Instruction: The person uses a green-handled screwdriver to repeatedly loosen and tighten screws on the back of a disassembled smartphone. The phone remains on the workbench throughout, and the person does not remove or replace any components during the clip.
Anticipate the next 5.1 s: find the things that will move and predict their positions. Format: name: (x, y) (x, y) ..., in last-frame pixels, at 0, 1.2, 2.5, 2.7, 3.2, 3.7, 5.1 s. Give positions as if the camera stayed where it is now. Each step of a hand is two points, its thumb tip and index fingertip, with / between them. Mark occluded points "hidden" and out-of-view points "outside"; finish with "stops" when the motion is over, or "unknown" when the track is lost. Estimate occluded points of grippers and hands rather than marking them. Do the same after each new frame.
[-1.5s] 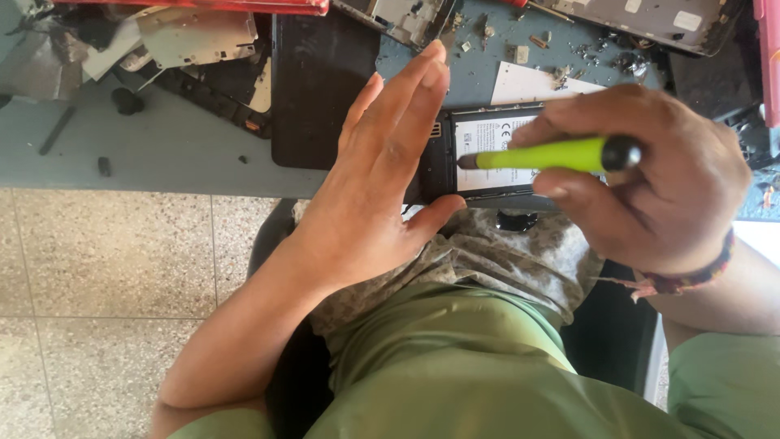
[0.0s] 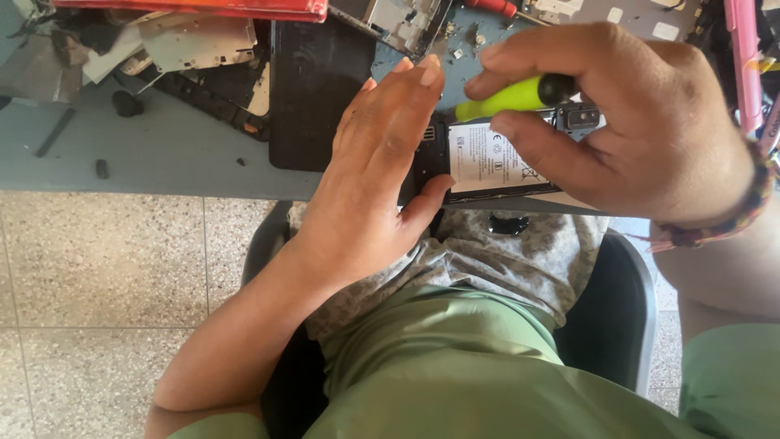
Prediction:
green-handled screwdriver: (512, 98) (513, 78) (524, 87) (516, 97) (519, 93) (491, 121) (517, 74)
black smartphone with exposed white battery: (502, 154) (524, 150) (527, 153) (528, 154) (528, 153) (526, 150) (530, 143)
left hand: (445, 183)/(423, 87) (458, 182)/(451, 72) (462, 173)/(462, 81) (462, 174)/(462, 84) (463, 173)/(464, 82) (463, 171)/(462, 82) (467, 172)/(451, 53)
right hand: (501, 117)/(510, 62) (510, 124)/(512, 70) (502, 132)/(487, 42) (515, 140)/(481, 61) (520, 130)/(495, 59) (516, 138)/(482, 56) (522, 93)/(513, 49)

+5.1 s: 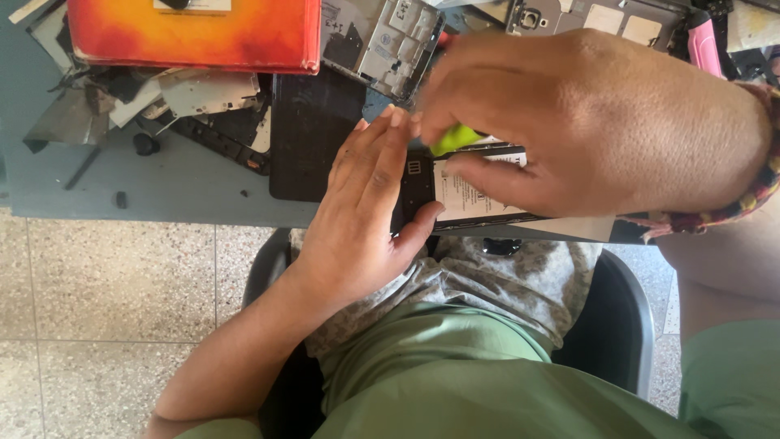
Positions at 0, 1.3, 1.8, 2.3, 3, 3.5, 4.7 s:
green-handled screwdriver: (457, 138) (460, 133) (464, 127) (468, 123) (454, 125) (434, 170) (422, 186)
black smartphone with exposed white battery: (481, 189) (482, 190) (484, 191) (484, 191) (484, 193) (480, 199) (477, 214)
left hand: (434, 209)/(404, 118) (434, 210)/(405, 123) (435, 210)/(408, 126) (433, 210)/(388, 118) (445, 229)/(375, 122) (444, 228)/(373, 119) (441, 225)/(375, 114)
right hand: (462, 153)/(451, 119) (461, 157)/(454, 127) (450, 158)/(448, 118) (450, 161)/(452, 121) (446, 150)/(425, 120) (443, 189)/(423, 172) (426, 212)/(429, 173)

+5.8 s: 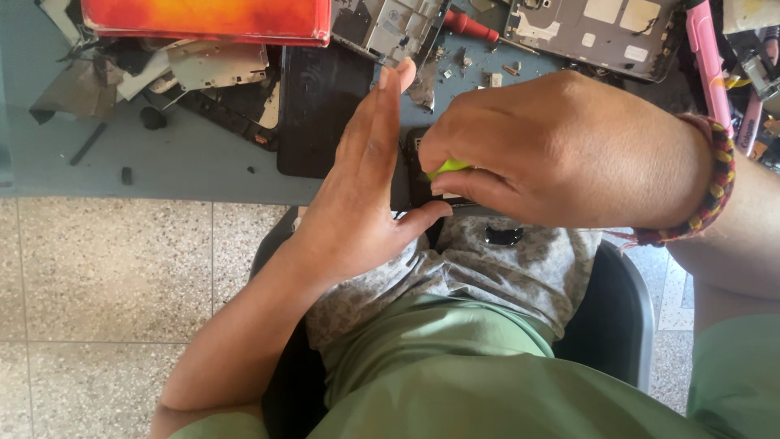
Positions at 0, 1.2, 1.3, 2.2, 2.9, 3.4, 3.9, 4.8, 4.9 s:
green-handled screwdriver: (451, 166) (449, 169) (477, 155) (704, 109) (674, 46) (655, 31) (663, 42) (546, 167) (546, 169)
black smartphone with exposed white battery: (475, 173) (480, 175) (493, 168) (510, 147) (506, 147) (507, 149) (510, 145) (501, 148) (501, 149)
left hand: (443, 211)/(386, 72) (443, 211)/(387, 76) (444, 211)/(387, 78) (466, 194)/(464, 144) (462, 195)/(462, 142) (463, 197)/(461, 143) (459, 187)/(450, 87) (455, 193)/(451, 163) (454, 190)/(452, 167)
right hand: (450, 188)/(442, 168) (447, 194)/(440, 161) (462, 182)/(458, 147) (701, 108)/(724, 82) (674, 61)/(713, 51) (677, 45)/(716, 28) (664, 60)/(711, 38) (559, 182)/(615, 156) (557, 181)/(612, 157)

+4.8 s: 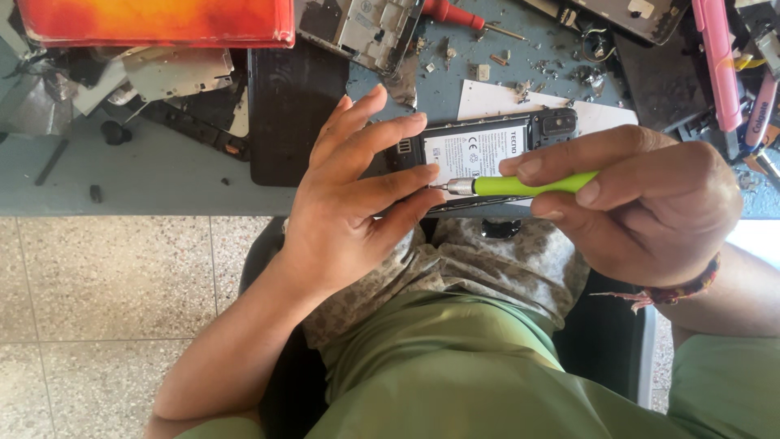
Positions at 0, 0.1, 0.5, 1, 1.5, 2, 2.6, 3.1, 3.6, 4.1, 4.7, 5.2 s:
green-handled screwdriver: (530, 184) (529, 186) (527, 188) (516, 190) (527, 175) (631, 106) (617, 93) (609, 93) (596, 95) (586, 79) (629, 78) (629, 56)
black smartphone with exposed white battery: (485, 159) (484, 159) (484, 161) (485, 162) (484, 162) (482, 163) (484, 160) (484, 159) (488, 163) (495, 163) (520, 154) (515, 150)
left hand: (439, 206)/(432, 177) (437, 204)/(433, 180) (434, 200)/(430, 183) (429, 199)/(426, 185) (434, 202)/(416, 123) (446, 225)/(432, 182) (449, 223)/(433, 182) (450, 222)/(434, 180) (451, 225)/(435, 181) (455, 226)/(443, 181) (476, 209)/(467, 173) (474, 204)/(463, 168)
right hand: (545, 198)/(603, 176) (543, 198)/(599, 177) (543, 199)/(594, 179) (531, 206)/(575, 187) (546, 184)/(591, 161) (596, 123)/(641, 71) (589, 110)/(666, 49) (583, 110)/(655, 55) (576, 107)/(604, 76) (563, 117)/(571, 74) (626, 119)/(606, 74) (619, 93)/(617, 45)

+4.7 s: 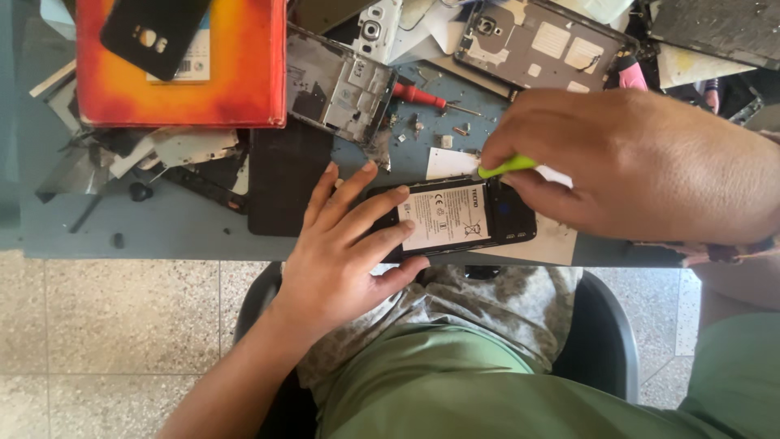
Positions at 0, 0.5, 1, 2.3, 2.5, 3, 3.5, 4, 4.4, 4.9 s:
green-handled screwdriver: (512, 165) (516, 146) (510, 156) (509, 147) (501, 149) (502, 154) (506, 154) (501, 154) (489, 149) (670, 182)
black smartphone with exposed white battery: (453, 215) (450, 211) (450, 209) (448, 211) (448, 211) (447, 211) (447, 212) (448, 212) (446, 213) (438, 213)
right hand: (514, 195)/(495, 161) (512, 173)/(507, 138) (511, 183)/(502, 150) (503, 173)/(497, 140) (505, 171)/(486, 137) (504, 172)/(489, 146) (496, 174)/(493, 147) (493, 186)/(491, 153) (481, 175)/(466, 126) (649, 176)/(636, 167)

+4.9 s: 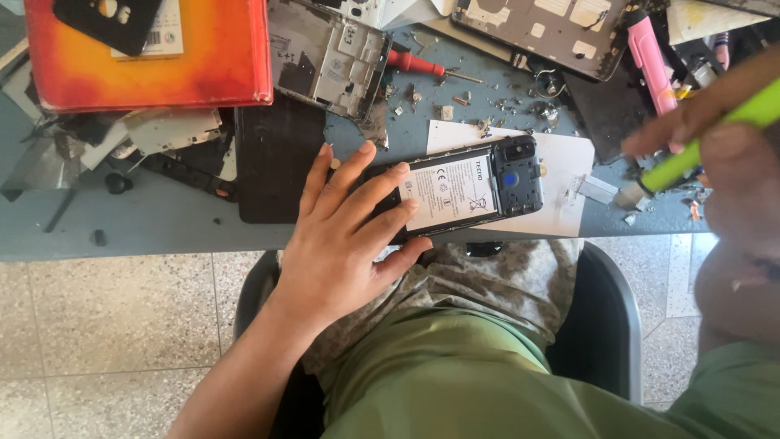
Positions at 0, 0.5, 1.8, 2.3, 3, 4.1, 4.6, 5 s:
green-handled screwdriver: (707, 144) (648, 191) hidden outside (483, 205) (479, 221) (475, 228) (483, 228)
black smartphone with exposed white battery: (456, 190) (453, 197) (440, 205) (443, 207) (431, 197) stops
left hand: (424, 244)/(405, 212) (416, 249)/(401, 219) (403, 249)/(390, 225) (387, 225)/(373, 198) (395, 232)/(376, 206) (384, 230)/(383, 216) (383, 230)/(386, 214) (395, 234)/(387, 217)
right hand: (685, 139)/(667, 131) (626, 207)/(638, 138) unknown

